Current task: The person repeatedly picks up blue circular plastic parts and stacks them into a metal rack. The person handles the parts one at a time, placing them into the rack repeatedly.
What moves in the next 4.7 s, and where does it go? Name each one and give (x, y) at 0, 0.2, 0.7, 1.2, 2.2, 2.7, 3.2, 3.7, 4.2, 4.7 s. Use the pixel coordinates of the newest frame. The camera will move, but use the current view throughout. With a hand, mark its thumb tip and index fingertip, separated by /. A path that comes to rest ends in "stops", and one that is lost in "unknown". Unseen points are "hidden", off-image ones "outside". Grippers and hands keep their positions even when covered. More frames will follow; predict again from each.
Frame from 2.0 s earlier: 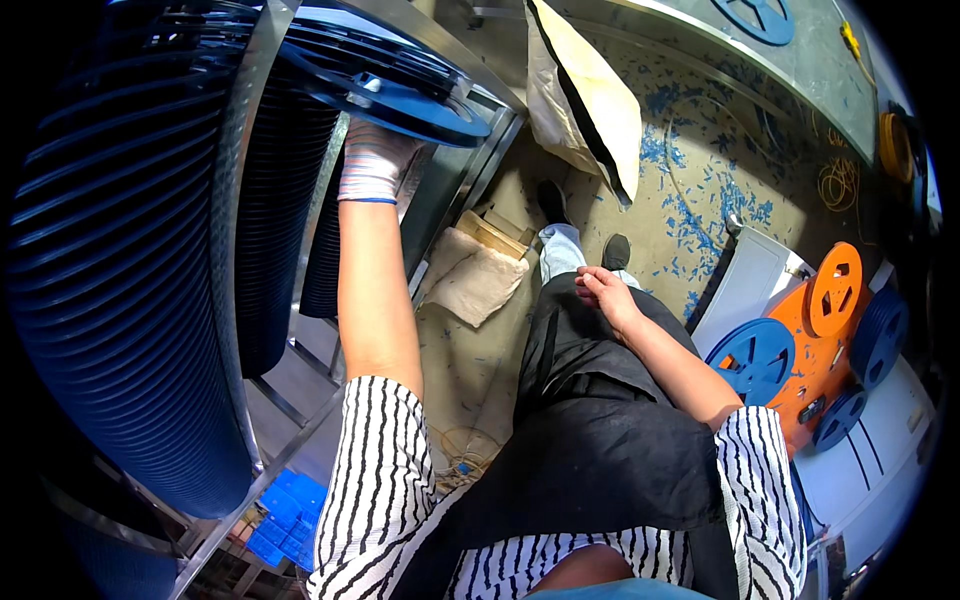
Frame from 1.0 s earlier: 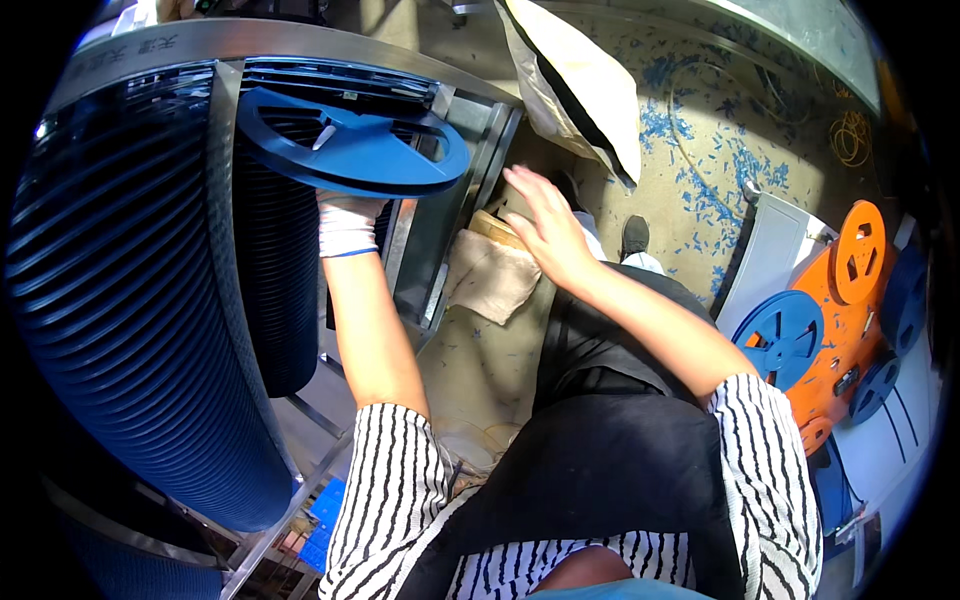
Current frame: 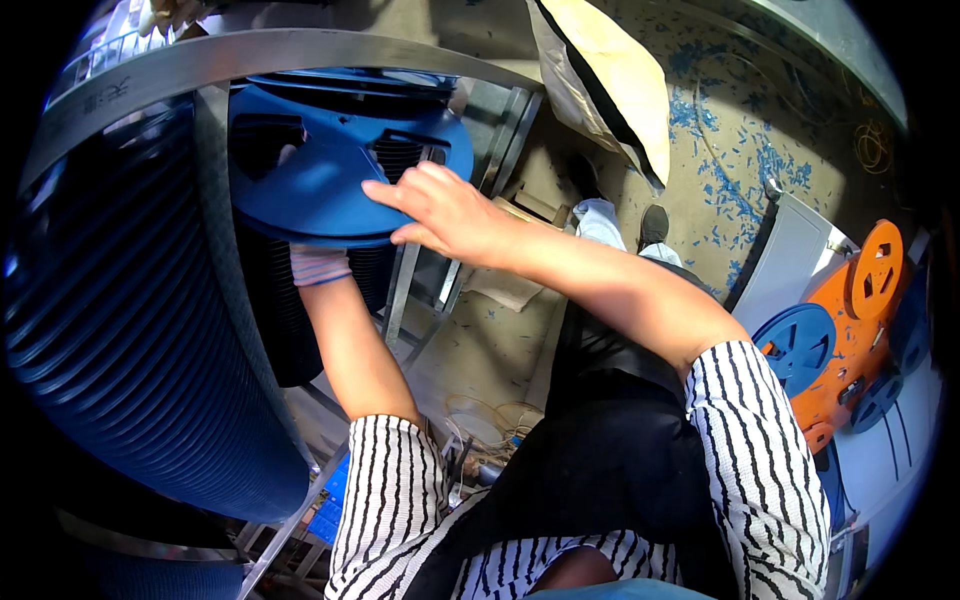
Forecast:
blue plastic reel: (345, 162) (344, 162) (328, 141) (349, 94) (360, 75) (385, 93) (373, 109) (368, 112) (374, 121) (403, 136)
left hand: (290, 156)/(322, 137) (297, 158)/(334, 142) (274, 113)/(313, 105) (340, 74)/(374, 56) (340, 60)/(380, 29) (354, 77)/(398, 43) (338, 92)/(389, 64) (329, 104)/(370, 88) (342, 108)/(389, 90) (283, 99)/(247, 87)
right hand: (400, 241)/(370, 186) (418, 242)/(381, 196) (393, 174)/(364, 124) (559, 270)/(552, 235) (612, 280)/(608, 256) (612, 283)/(608, 259) (608, 282)/(603, 259) (599, 277)/(595, 250) (465, 172)/(448, 126) (510, 179)/(467, 150)

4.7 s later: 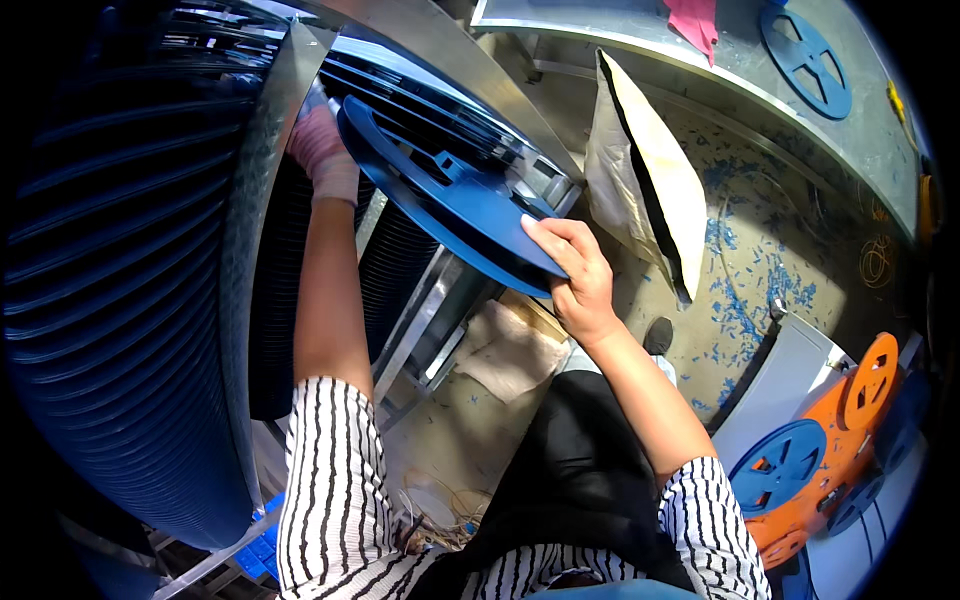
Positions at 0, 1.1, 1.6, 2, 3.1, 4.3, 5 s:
blue plastic reel: (453, 195) (417, 131) (425, 127) (443, 121) (510, 279) (448, 258) (409, 217)
left hand: (345, 119)/(315, 92) (384, 146)/(344, 126) (420, 111)/(444, 93) (425, 108)/(453, 95) (401, 302)/(384, 255) (450, 260)/(512, 257) (397, 202)/(461, 203)
right hand: (556, 264)/(526, 222) (475, 243)/(498, 189) (548, 350)/(557, 318) (625, 381)/(641, 360) (648, 291)/(642, 277) (462, 352)/(437, 324) (465, 389)/(457, 363)

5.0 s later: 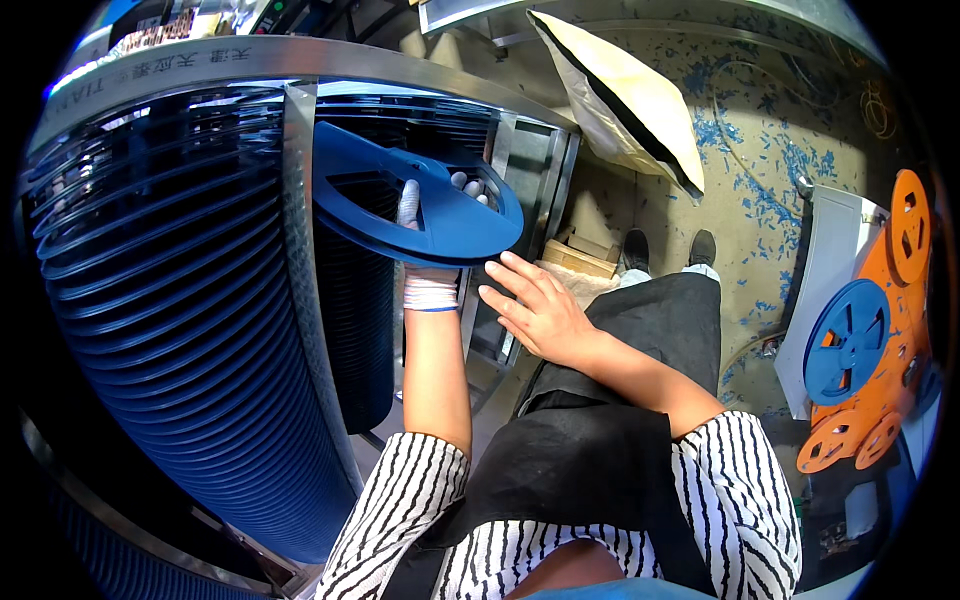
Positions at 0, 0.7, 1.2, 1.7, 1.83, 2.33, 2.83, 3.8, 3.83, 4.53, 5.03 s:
blue plastic reel: (418, 192) (404, 152) (405, 126) (407, 124) (405, 125) (405, 123) (413, 127) (422, 166) (425, 169) (436, 165) (432, 153)
blue plastic reel: hidden hidden hidden hidden hidden hidden (407, 108) (412, 120) (418, 125) (675, 234) (667, 231)
left hand: (408, 186)/(454, 169) (375, 134)/(407, 121) (402, 104)/(422, 90) (404, 99)/(429, 90) (404, 100)/(429, 90) (403, 100)/(428, 90) (408, 111)/(430, 99) (411, 151)/(440, 131) (414, 152)/(443, 132) (425, 168)/(457, 157) (417, 153)/(452, 139)
right hand: (505, 314)/(487, 288) (525, 332)/(507, 307) (532, 314)/(522, 291) (547, 309)/(538, 286) (546, 310)/(538, 288) (549, 304)/(540, 281) (472, 137)/(460, 122) (458, 137)/(457, 132) (466, 141)/(463, 132) (699, 295)/(713, 270) (703, 294)/(707, 282)

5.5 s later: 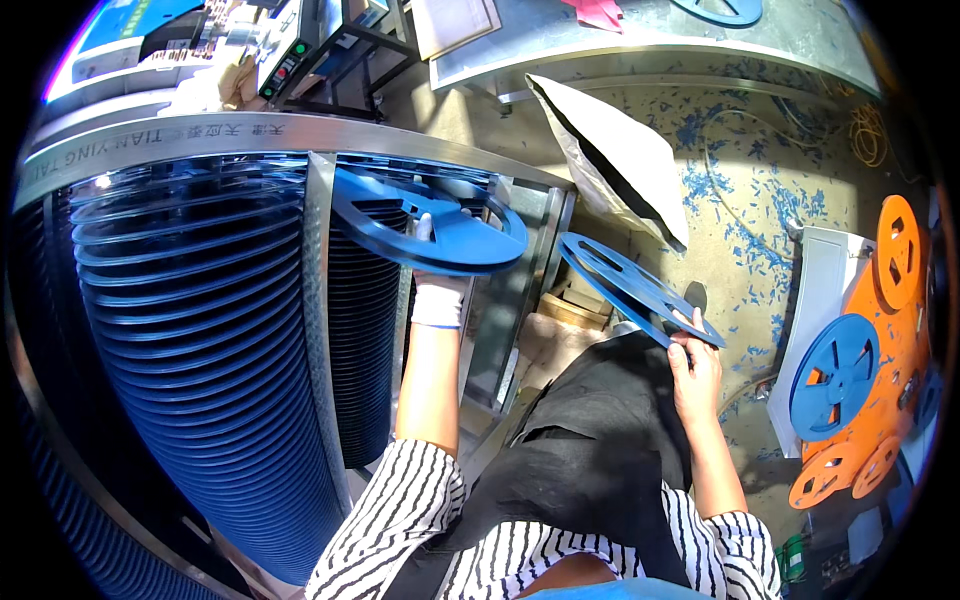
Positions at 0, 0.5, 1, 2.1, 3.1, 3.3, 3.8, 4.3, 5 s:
blue plastic reel: (427, 216) (426, 221) (436, 200) (461, 240) (439, 232) (434, 229) (405, 196) (417, 181) (407, 182)
blue plastic reel: (642, 291) (608, 283) (611, 274) (580, 203) (534, 188) (526, 185) (501, 169) (581, 189) (595, 218)
left hand: (421, 216)/(452, 208) (418, 215)/(448, 207) (436, 194)/(452, 190) (454, 237)/(491, 228) (359, 173)/(327, 163) (362, 176)/(327, 164) (364, 182)/(319, 171) (465, 196)/(451, 178) (449, 196)/(432, 189)
right hand: (667, 345)/(677, 318) (637, 331)/(645, 326) (641, 341)/(648, 335) (562, 269)/(571, 252) (546, 263)/(545, 247) (538, 261)/(538, 240) (489, 233)/(501, 206) (566, 263)/(573, 241) (589, 292)/(592, 274)

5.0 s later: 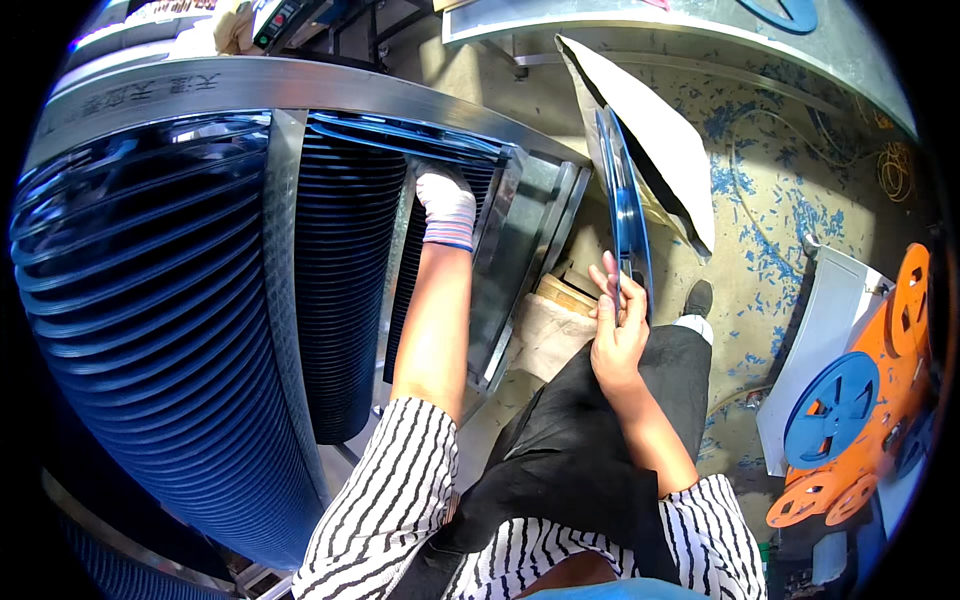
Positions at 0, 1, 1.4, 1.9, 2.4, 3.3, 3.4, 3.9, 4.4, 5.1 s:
blue plastic reel: (624, 210) (542, 284) (461, 247) (428, 199) (434, 196) (429, 204) (427, 211) (418, 219) (418, 214) (407, 209)
left hand: (452, 161)/(432, 151) (597, 294)/(603, 283) (495, 255)/(496, 243) (439, 187)/(439, 173) (452, 183)/(448, 167) (446, 197)/(439, 179) (442, 199)/(436, 181) (433, 207)/(427, 191) (423, 200)/(433, 189) (426, 206)/(447, 195)
right hand: (607, 295)/(613, 275) (579, 402)/(575, 361) (633, 389)/(630, 348) (597, 367)/(596, 339) (583, 361)/(582, 333) (570, 361)/(566, 335) (569, 357)/(566, 332) (564, 362)/(560, 338) (552, 360)/(548, 337) (436, 264)/(422, 230)

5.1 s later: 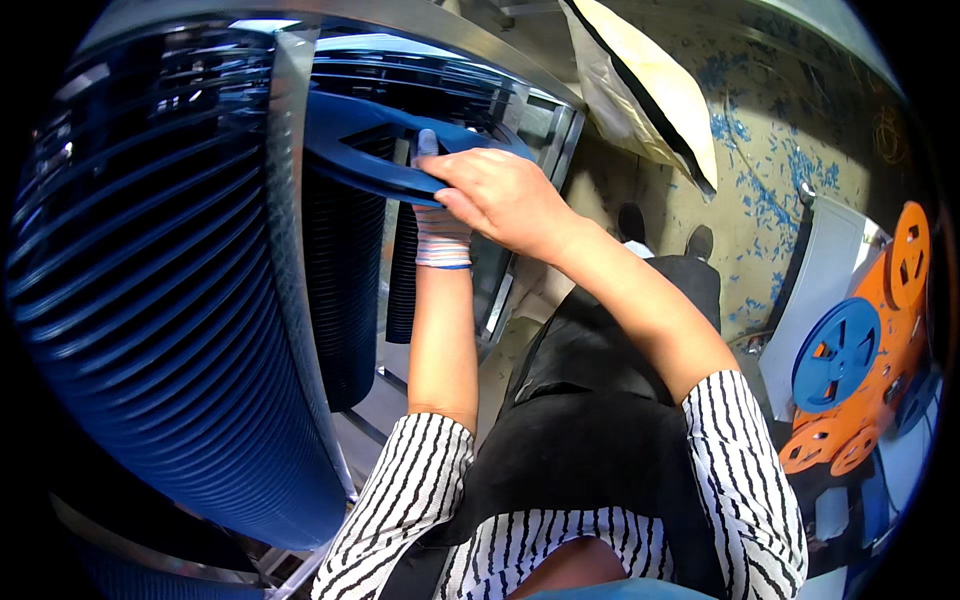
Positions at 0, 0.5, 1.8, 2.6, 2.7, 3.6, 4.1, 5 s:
blue plastic reel: (408, 147) (400, 153) (403, 79) hidden hidden hidden hidden hidden
blue plastic reel: (835, 354) (835, 354) (835, 354) (817, 330) (813, 326) (867, 367) (820, 362) (699, 500)
left hand: (425, 147)/(445, 136) (402, 136)/(424, 120) (466, 100)/(456, 83) (602, 266)/(595, 242) (610, 267)/(601, 243) (730, 317)/(723, 288) (795, 357)/(759, 264) (683, 518)/(779, 419)
right hand: (445, 195)/(429, 161) (380, 195)/(399, 162) (579, 276)/(579, 248) (789, 373)/(780, 382) (791, 365)/(781, 366) (849, 398)/(853, 395) (826, 412)/(833, 390) (672, 504)/(683, 497)

